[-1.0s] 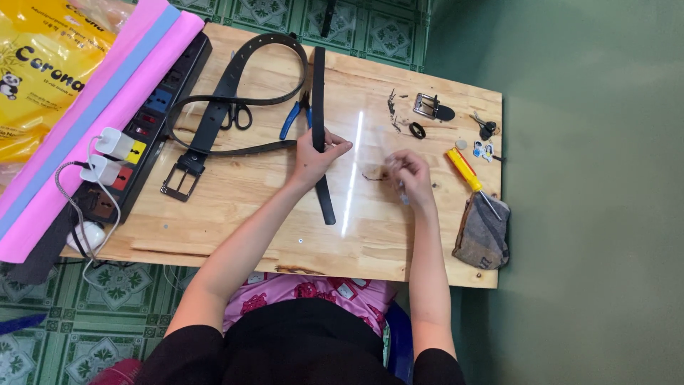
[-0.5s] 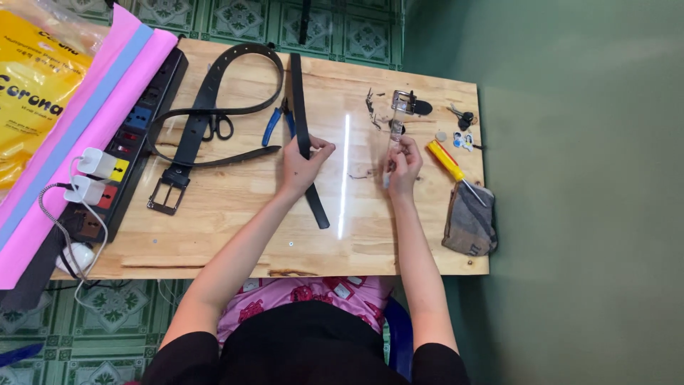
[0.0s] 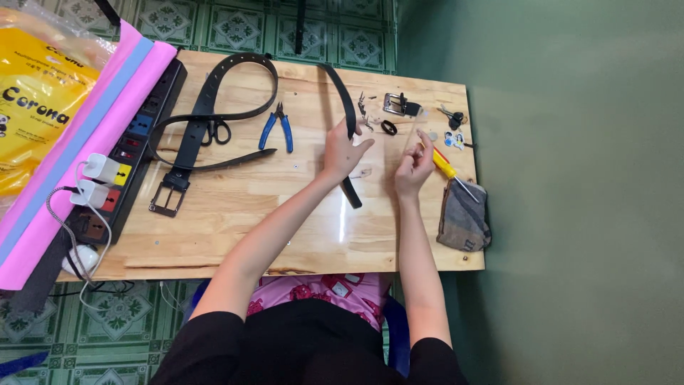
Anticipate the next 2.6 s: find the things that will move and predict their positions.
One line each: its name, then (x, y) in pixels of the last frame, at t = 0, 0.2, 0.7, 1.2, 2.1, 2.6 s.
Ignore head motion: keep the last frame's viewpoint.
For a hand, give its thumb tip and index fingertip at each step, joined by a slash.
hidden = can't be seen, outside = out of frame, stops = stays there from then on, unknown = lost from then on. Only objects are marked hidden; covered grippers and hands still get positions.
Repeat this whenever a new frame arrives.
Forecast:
black leather strap without buckle: (351, 126) (313, 138) (298, 143) (298, 144) (296, 140) (304, 146)
clear plastic sleeve: (414, 135) (370, 156) (344, 183) stops
left hand: (373, 141)/(360, 133) (331, 147)/(326, 145) (310, 156)/(308, 151) (301, 160)/(308, 153) (323, 152)/(311, 146) (338, 175)/(331, 154)
right hand: (409, 157)/(418, 132) (376, 164)/(373, 151) (457, 104)/(451, 106) (446, 147)/(441, 138) (406, 146)/(397, 130) (358, 164)/(357, 168)

